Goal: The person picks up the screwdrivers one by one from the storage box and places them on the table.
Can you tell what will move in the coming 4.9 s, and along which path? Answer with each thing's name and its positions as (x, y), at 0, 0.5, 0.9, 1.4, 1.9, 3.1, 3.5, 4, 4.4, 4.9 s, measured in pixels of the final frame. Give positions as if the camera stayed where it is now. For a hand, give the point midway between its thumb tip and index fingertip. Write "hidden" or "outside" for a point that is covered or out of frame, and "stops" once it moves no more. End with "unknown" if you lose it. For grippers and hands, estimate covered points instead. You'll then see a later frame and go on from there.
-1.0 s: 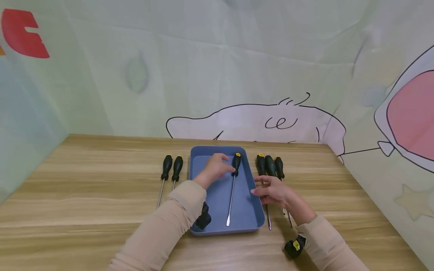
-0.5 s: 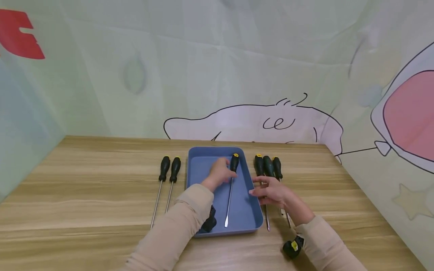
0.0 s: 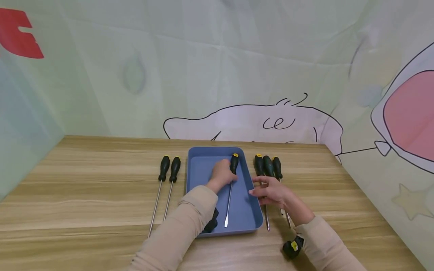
black-handled flathead screwdriver: (232, 181) (229, 180) (227, 180) (223, 179) (223, 178) (213, 171) (209, 170) (205, 170) (199, 171) (192, 172)
left hand: (226, 172) (225, 173) (222, 171) (218, 171) (216, 168) (208, 160) (204, 160) (199, 159) (194, 160) (188, 162)

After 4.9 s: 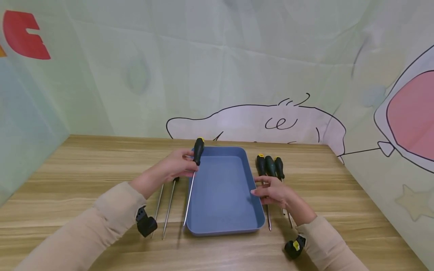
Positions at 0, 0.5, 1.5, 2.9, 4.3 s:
black-handled flathead screwdriver: (195, 172) (185, 173) (163, 178) (149, 183) (152, 188)
left hand: (190, 162) (182, 162) (159, 167) (145, 171) (146, 177)

